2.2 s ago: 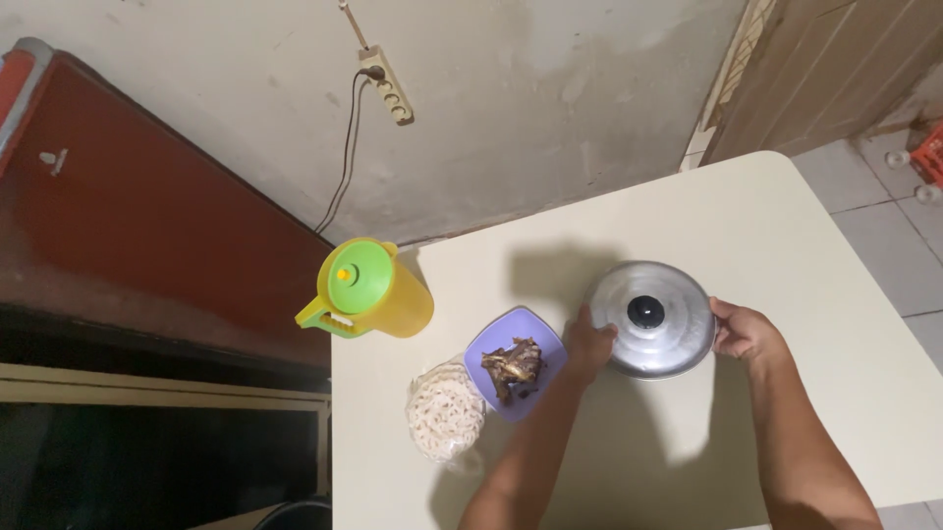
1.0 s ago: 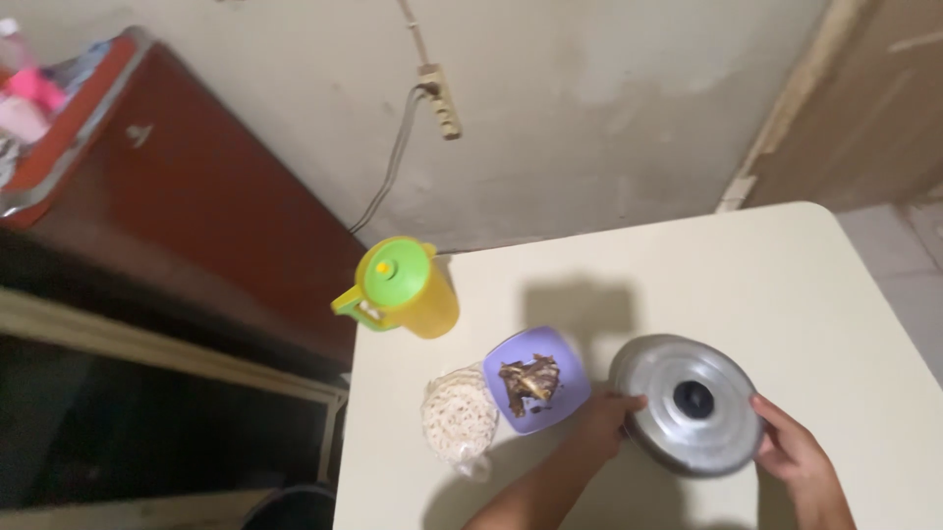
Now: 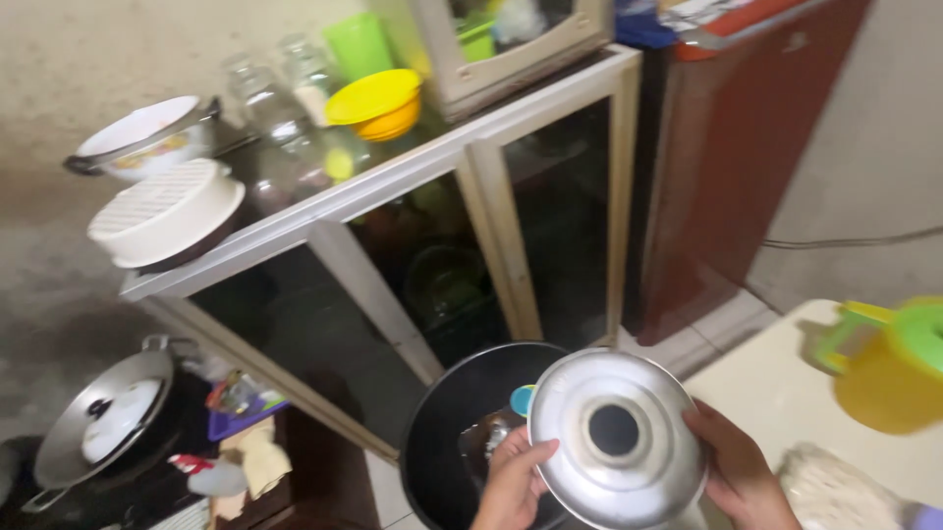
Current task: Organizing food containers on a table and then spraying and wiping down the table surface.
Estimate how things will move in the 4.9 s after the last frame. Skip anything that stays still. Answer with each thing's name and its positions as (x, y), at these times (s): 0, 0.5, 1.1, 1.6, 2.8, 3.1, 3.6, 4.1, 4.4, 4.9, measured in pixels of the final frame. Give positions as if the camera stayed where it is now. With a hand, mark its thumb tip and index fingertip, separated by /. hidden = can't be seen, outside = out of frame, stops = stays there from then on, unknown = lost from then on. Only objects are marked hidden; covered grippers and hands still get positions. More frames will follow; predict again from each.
silver pot lid with black knob: (614, 437) (449, 254) (367, 96) (369, 93) (402, 44) stops
purple square bowl with fried fish: (925, 518) (925, 518) (925, 518) (925, 518) (925, 518) (925, 518) (925, 518) (925, 518) (941, 521) (856, 462)
left hand: (553, 443)/(553, 430) (390, 269)/(396, 264) (309, 102)/(318, 104) (303, 100)/(316, 104) (319, 142)/(326, 139) (452, 257)/(466, 254) (583, 434)/(589, 436) (710, 483)/(711, 494) (768, 513)/(768, 520) (738, 452)/(726, 431)
right hand: (695, 413)/(669, 399) (513, 209)/(509, 202) (419, 62)/(416, 53) (423, 54)/(415, 52) (428, 105)/(434, 87) (508, 270)/(506, 262) (685, 458)/(677, 451) outside outside outside/(882, 525)

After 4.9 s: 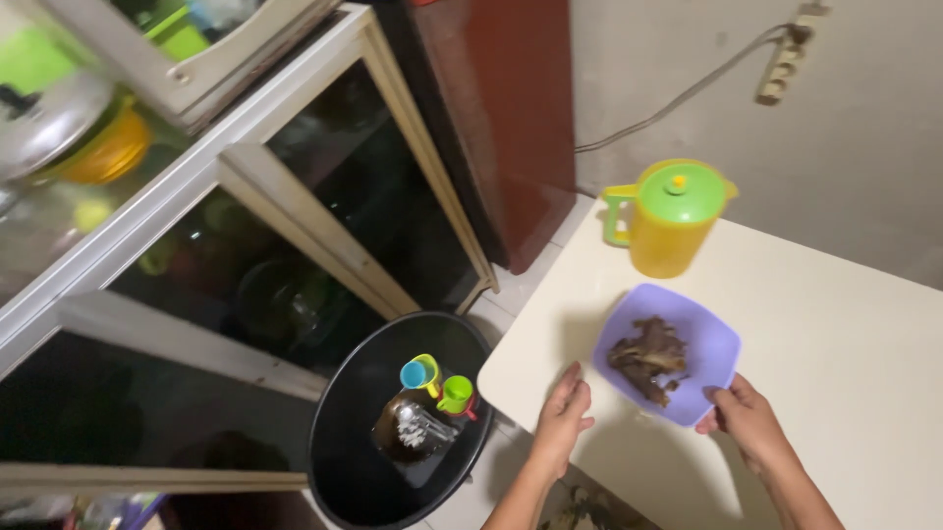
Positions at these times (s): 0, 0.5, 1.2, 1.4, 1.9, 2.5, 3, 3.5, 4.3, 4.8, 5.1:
purple square bowl with fried fish: (666, 355) (430, 369) outside outside outside outside stops
yellow pitcher with green lid: (672, 218) (672, 218) (672, 218) (672, 218) (672, 218) (672, 218) (672, 218) (672, 218) (617, 251) (509, 319) (344, 318)
left hand: (583, 387)/(574, 367) (388, 429)/(384, 397) outside outside outside outside (331, 387)/(340, 377) (511, 344)/(519, 346) (575, 275)/(553, 257) (481, 350)/(475, 346) (310, 373)/(303, 360)
right hand: (714, 390)/(706, 384) (503, 355)/(492, 347) outside outside outside outside (342, 386)/(333, 389) (591, 257)/(614, 244) (572, 297)/(572, 294) (483, 382)/(482, 352) (398, 387)/(399, 337)

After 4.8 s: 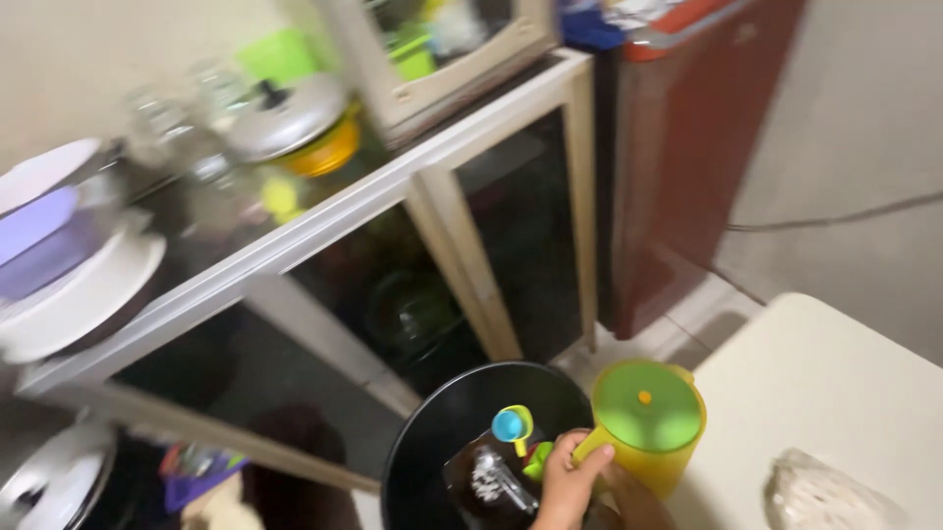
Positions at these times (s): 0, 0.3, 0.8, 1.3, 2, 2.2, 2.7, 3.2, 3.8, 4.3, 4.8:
yellow pitcher with green lid: (647, 427) (490, 379) (221, 253) (167, 195) (172, 164) (174, 159) (183, 150) stops
clear plastic bag of white crackers: (825, 498) (825, 498) (825, 498) (825, 498) (825, 498) (825, 498) (825, 498) (825, 498) (825, 498) (802, 492) (585, 436)
left hand: (610, 453)/(602, 443) (450, 429)/(443, 409) (147, 312)/(138, 288) (70, 182)/(82, 181) (92, 168)/(102, 164) (140, 192)/(115, 181) (196, 229)/(142, 230) (375, 346)/(367, 332) outside outside (569, 463)/(555, 438)
right hand: (594, 481)/(600, 446) (521, 466)/(540, 417) (302, 323)/(288, 247) (236, 249)/(196, 175) (236, 235)/(199, 197) (235, 238)/(204, 203) (229, 243)/(214, 210) (417, 347)/(411, 319) (761, 525)/(808, 505) (777, 529)/(815, 528) (626, 505)/(630, 477)

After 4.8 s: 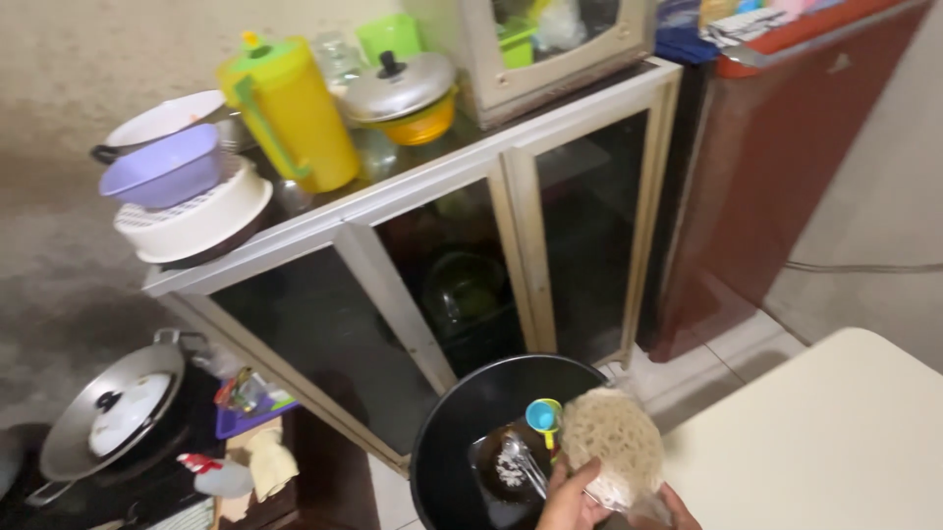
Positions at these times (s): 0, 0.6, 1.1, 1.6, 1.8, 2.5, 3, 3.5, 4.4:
clear plastic bag of white crackers: (611, 445) (475, 251) outside (389, 212) (459, 299) (518, 380) (543, 395) (520, 365) (541, 303)
left hand: (596, 462)/(583, 438) (462, 339)/(462, 318) (398, 121)/(366, 101) (453, 247)/(413, 200) (473, 270)/(447, 232) (503, 310)/(500, 298) (542, 338)/(536, 328) (520, 304)/(517, 315) (547, 312)/(541, 320)
right hand: (640, 523)/(648, 498) (526, 313)/(518, 275) (411, 51)/(411, 18) (454, 222)/(440, 209) (470, 254)/(461, 245) (512, 295)/(508, 297) (547, 258)/(543, 283) (539, 297)/(533, 297) (557, 240)/(559, 270)

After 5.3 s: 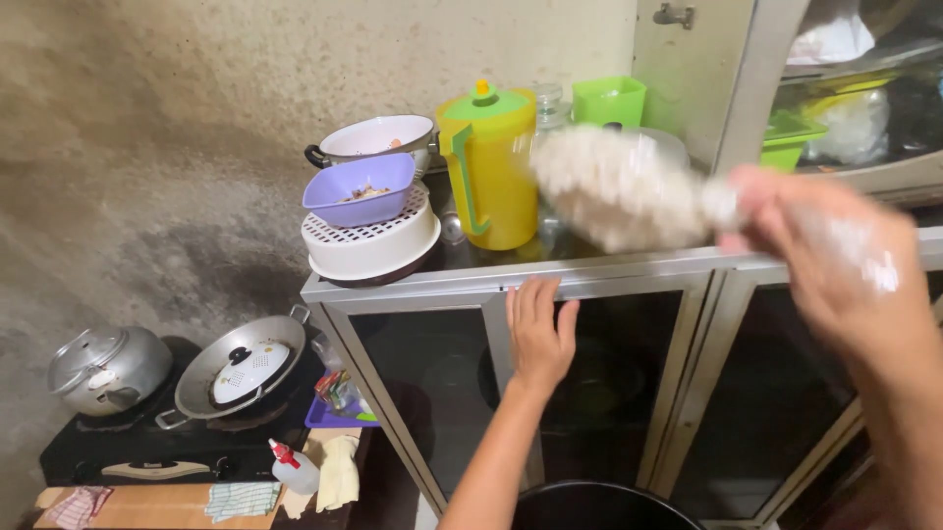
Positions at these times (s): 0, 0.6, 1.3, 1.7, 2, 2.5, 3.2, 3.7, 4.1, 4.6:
clear plastic bag of white crackers: (619, 188) (586, 46) (594, 83) (600, 89) hidden hidden hidden hidden hidden hidden
spray bottle with red nozzle: (293, 468) (293, 468) (293, 468) (293, 468) (293, 468) (293, 468) (258, 446) (235, 433) (236, 473) outside
pale yellow cleaning cloth: (339, 473) (339, 473) (339, 473) (339, 473) (339, 473) (339, 473) (339, 473) (321, 465) (312, 481) outside
left hand: (576, 304)/(557, 278) (580, 247)/(558, 258) (575, 246)/(554, 261) (582, 251)/(560, 260) (563, 392)/(550, 371) outside (324, 483)/(296, 471) (296, 468)/(290, 462) (285, 503)/(277, 497) outside
right hand: (764, 214)/(741, 191) (628, 82)/(611, 55) (641, 112)/(611, 63) (670, 123)/(664, 90) (599, 430)/(589, 415) outside (375, 516)/(386, 489) (355, 517)/(373, 489) (364, 527)/(363, 521) outside

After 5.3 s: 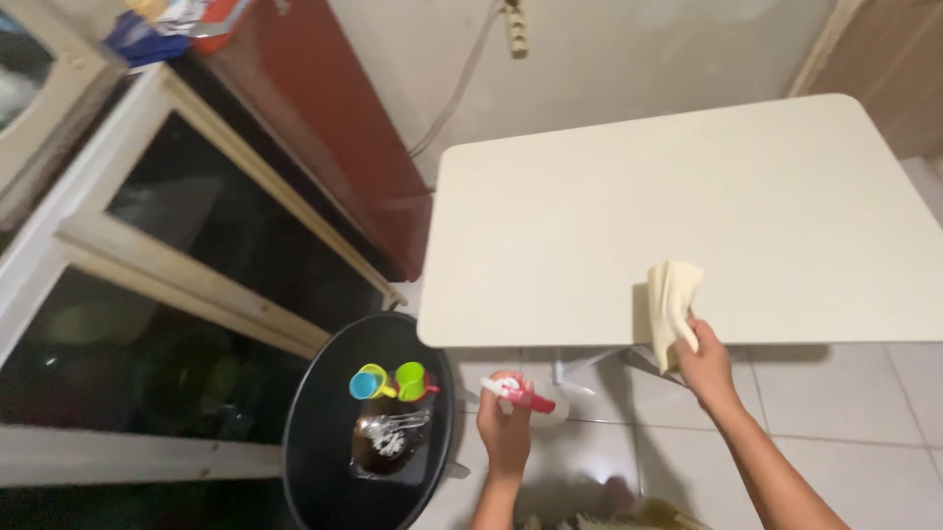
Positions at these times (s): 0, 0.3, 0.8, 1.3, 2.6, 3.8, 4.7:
spray bottle with red nozzle: (528, 400) (602, 297) (637, 202) (639, 173) (653, 117) (650, 109) (641, 113)
pale yellow cleaning cloth: (672, 309) (695, 275) (694, 239) (687, 238) (701, 179) (747, 86) (744, 203)
left hand: (528, 388)/(518, 380) (569, 326)/(558, 317) (589, 281)/(577, 267) (604, 279)/(570, 243) (587, 240)/(577, 231) (588, 263)/(577, 258) (598, 241)/(589, 238)
right hand: (673, 345)/(672, 325) (681, 319)/(684, 299) (648, 322)/(676, 281) (654, 327)/(669, 291) (682, 267)/(679, 244) (730, 143)/(739, 120) (722, 294)/(738, 267)

